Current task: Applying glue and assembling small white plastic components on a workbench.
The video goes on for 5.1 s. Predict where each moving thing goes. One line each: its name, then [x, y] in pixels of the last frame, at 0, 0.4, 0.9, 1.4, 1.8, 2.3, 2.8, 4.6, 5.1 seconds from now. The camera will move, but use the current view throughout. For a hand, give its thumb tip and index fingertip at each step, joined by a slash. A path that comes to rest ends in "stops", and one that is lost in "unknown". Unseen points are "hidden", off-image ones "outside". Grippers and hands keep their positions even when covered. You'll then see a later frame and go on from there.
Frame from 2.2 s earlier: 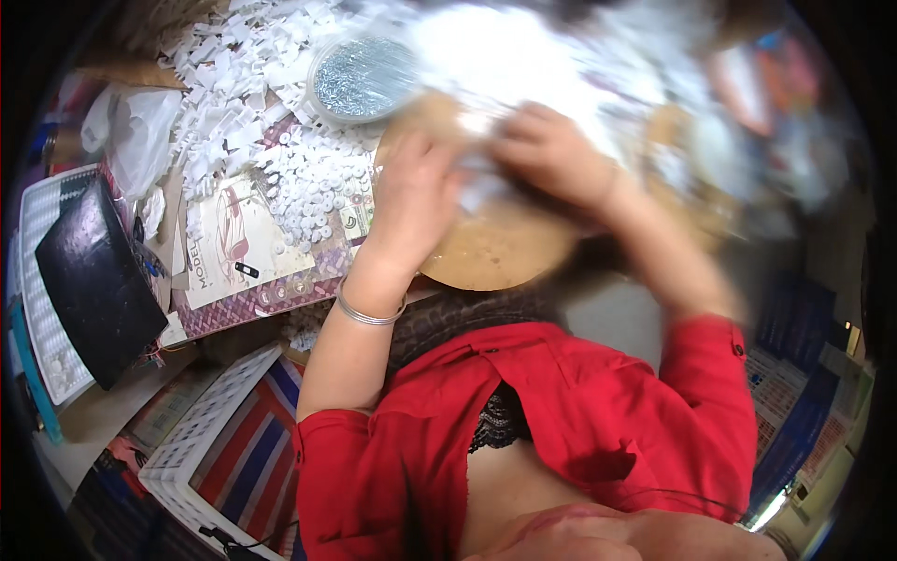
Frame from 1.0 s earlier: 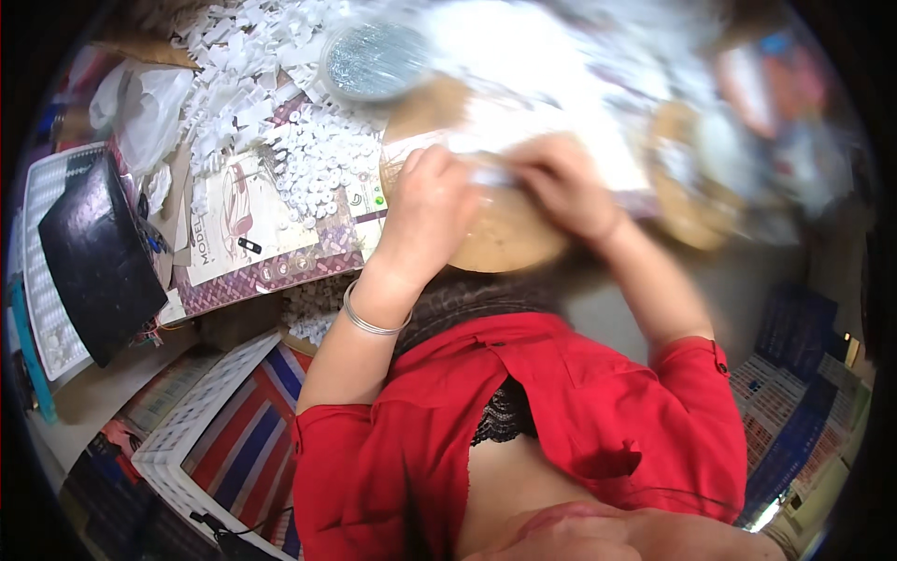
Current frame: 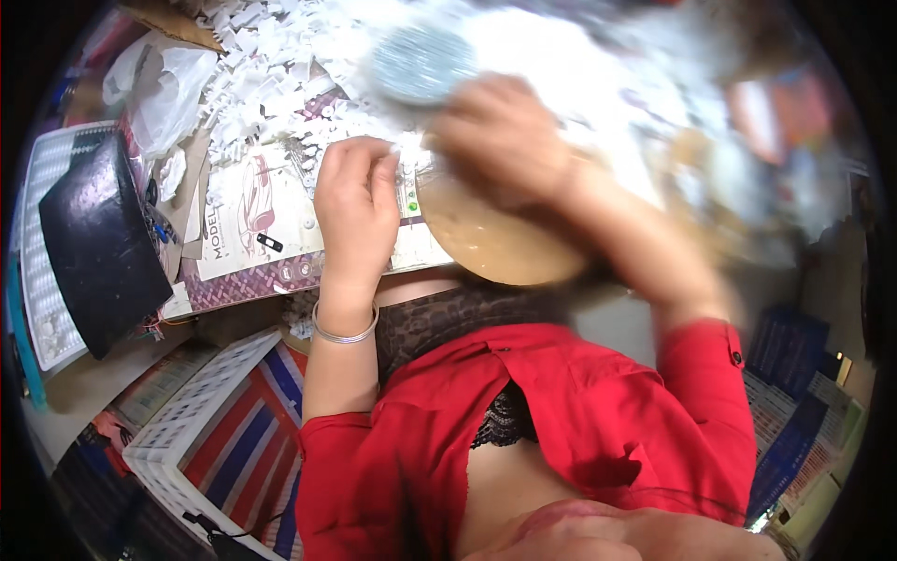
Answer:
left hand: [387, 159]/[386, 153] [402, 159]/[403, 150] [367, 148]/[363, 146] [428, 183]/[445, 151] [473, 187]/[499, 162] [512, 193]/[525, 166] [507, 206]/[505, 186] [488, 171]/[487, 133] [497, 171]/[503, 161]
right hand: [463, 139]/[453, 130] [560, 118]/[556, 99] [450, 142]/[443, 130] [519, 119]/[519, 100] [510, 141]/[520, 143] [527, 191]/[523, 174] [530, 180]/[529, 177] [573, 83]/[577, 66] [537, 149]/[522, 134]

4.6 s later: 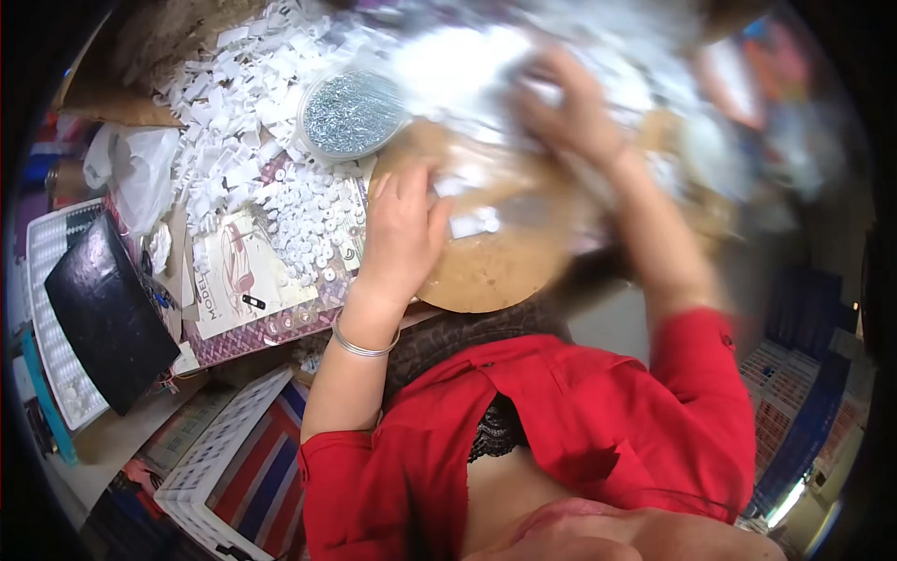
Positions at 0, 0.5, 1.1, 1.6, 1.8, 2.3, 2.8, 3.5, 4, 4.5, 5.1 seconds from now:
small white and grey plastic assembly: [475, 222] [475, 222] [475, 222] [471, 226] [476, 223] [489, 216] stops
thin blue hand tool: hidden hidden hidden hidden hidden hidden [688, 196] [555, 199] hidden hidden hidden
left hand: [448, 198]/[438, 162] [455, 198]/[458, 188] [451, 203]/[459, 188] [434, 197]/[438, 190] [466, 230]/[482, 212] [439, 245]/[473, 218] [456, 229]/[468, 217] [465, 240]/[471, 230] [445, 198]/[445, 186] [444, 194]/[444, 184] [456, 196]/[450, 172]
right hand: [523, 89]/[523, 71] [492, 168]/[472, 156] [472, 157]/[460, 143] [485, 233]/[477, 209] [502, 226]/[497, 193] [737, 203]/[752, 203] [706, 194]/[702, 184] [598, 186]/[600, 174] [759, 212]/[779, 217] [607, 45]/[620, 32] [492, 179]/[477, 165]

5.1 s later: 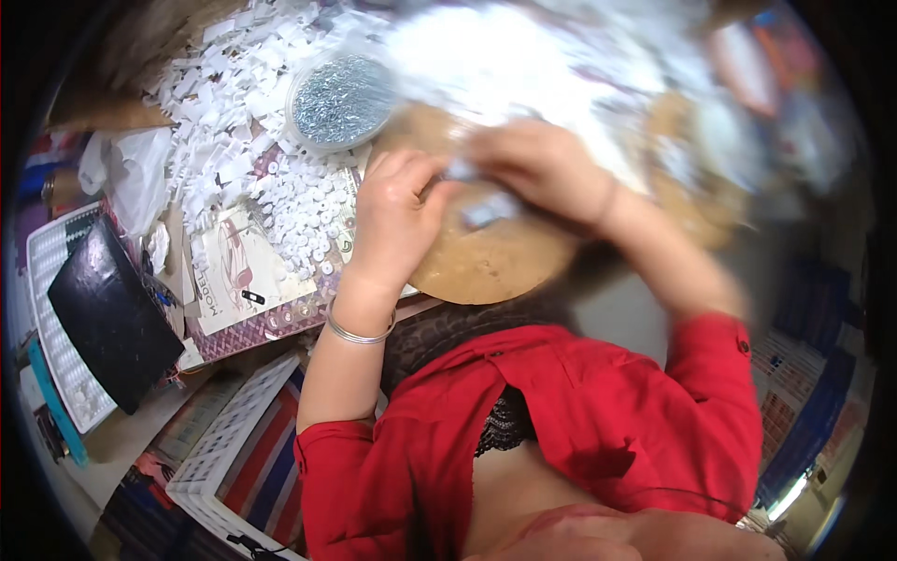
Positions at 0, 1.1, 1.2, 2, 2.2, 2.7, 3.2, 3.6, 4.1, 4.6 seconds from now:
small white and grey plastic assembly: [489, 210] [489, 210] [489, 210] [484, 213] [486, 212] [483, 202] [489, 201] [490, 203] [490, 216] [492, 232]
small white and grey plastic assembly: [460, 168] [458, 169] [457, 167] [442, 161] stops
left hand: [451, 187]/[442, 163] [437, 225]/[432, 176] [443, 234]/[437, 180] [471, 233]/[463, 192] [471, 231]/[468, 208] [467, 227]/[477, 198] [479, 221]/[477, 198] [477, 220]/[475, 200] [480, 230]/[475, 215] [466, 231]/[470, 205]
right hand: [487, 168]/[471, 154] [523, 173]/[519, 147] [507, 200]/[502, 174] [503, 221]/[494, 189] [505, 218]/[494, 194] [495, 214]/[504, 180] [499, 192]/[517, 180] [503, 203]/[498, 187] [510, 225]/[507, 209] [502, 252]/[485, 198]

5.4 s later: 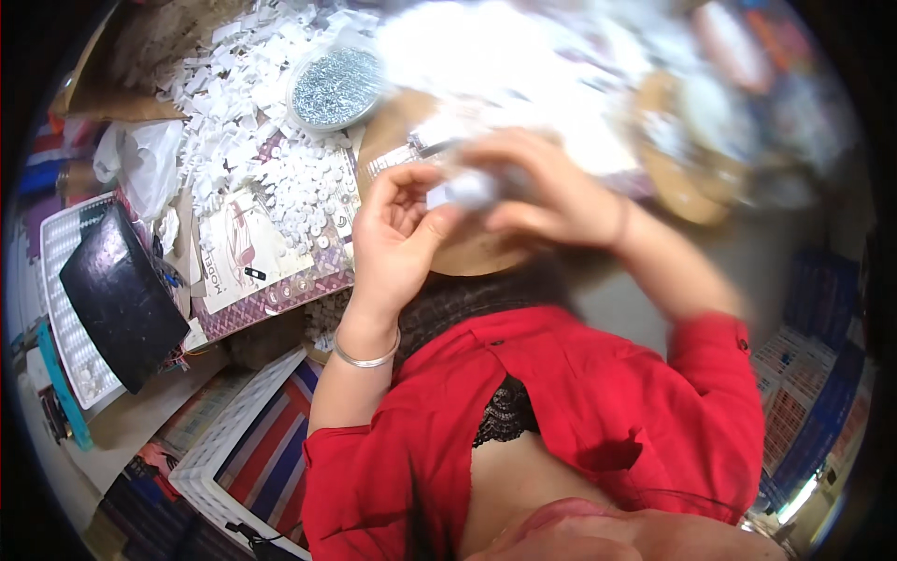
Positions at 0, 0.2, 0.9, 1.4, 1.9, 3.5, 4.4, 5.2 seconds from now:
small white and grey plastic assembly: [464, 191] [453, 191] [436, 188] [449, 182] [443, 160] hidden hidden hidden
orange electric screwdriver: hidden hidden hidden hidden hidden [616, 67] [587, 32] outside
left hand: [456, 206]/[438, 168] [440, 210]/[433, 190] [321, 83]/[315, 82] [442, 197]/[434, 192] [460, 173]/[431, 118] [461, 186]/[454, 177] [457, 171]/[437, 139] [220, 219]/[204, 202]
right hand: [484, 217]/[467, 163] [474, 199]/[464, 166] [409, 77]/[410, 68] [456, 141]/[454, 128] unknown

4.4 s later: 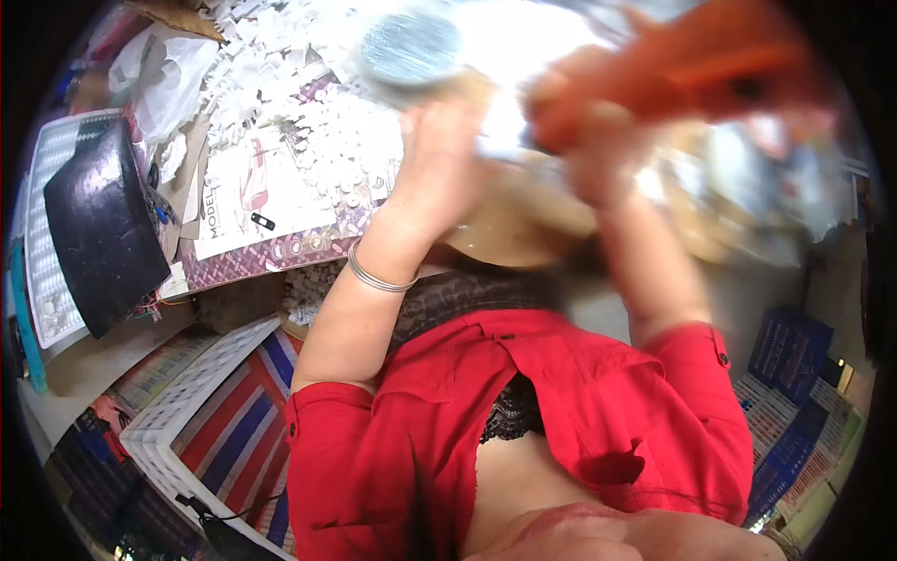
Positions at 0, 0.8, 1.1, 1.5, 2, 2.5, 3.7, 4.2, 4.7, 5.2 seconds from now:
orange electric screwdriver: [666, 73] outside outside outside [710, 6] stops
small white plastic assembly: hidden hidden hidden hidden [483, 169] [498, 186] [498, 186] [501, 179] [501, 178] [510, 178]
small white plastic assembly: hidden hidden hidden hidden hidden [503, 129] [490, 137] [485, 137] stops
left hand: [501, 162]/[492, 126] [236, 155]/[224, 133] [227, 136]/[220, 131] [217, 139]/[221, 133] [258, 137]/[257, 124] [485, 148]/[488, 121] [486, 164]/[478, 134] [493, 194]/[486, 175] [491, 196]/[483, 176] [478, 141]/[470, 117]
right hand: [624, 133]/[609, 18] [550, 31]/[560, 18] [299, 118]/[299, 108] [286, 97]/[283, 89] [503, 160]/[502, 153] [514, 95]/[518, 88] [490, 76]/[500, 72] [495, 80]/[501, 78] [513, 174]/[525, 181] [640, 106]/[641, 101]

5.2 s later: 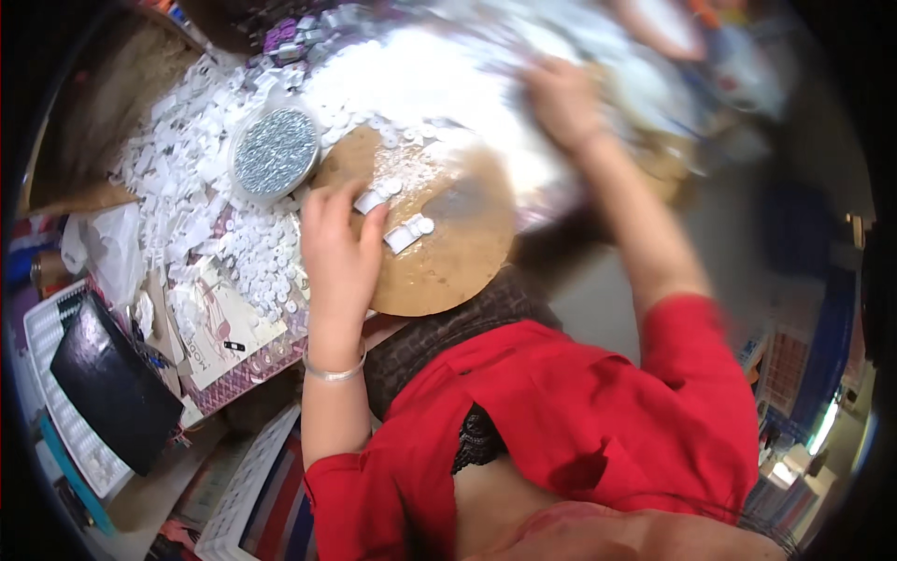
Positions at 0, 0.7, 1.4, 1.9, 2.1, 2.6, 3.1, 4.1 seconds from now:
left hand: [376, 204]/[360, 185] [390, 205]/[374, 186] [389, 238]/[380, 223] [305, 249]/[300, 248] [376, 227]/[379, 208] [375, 240]/[387, 202] [369, 236]/[381, 201] [411, 243]/[398, 228]
right hand: [530, 83]/[529, 77] [429, 179]/[405, 161] [415, 196]/[416, 182] [392, 179]/[387, 168] [415, 176]/[409, 169] [428, 189]/[414, 185] [399, 188]/[388, 178] [427, 229]/[417, 220]

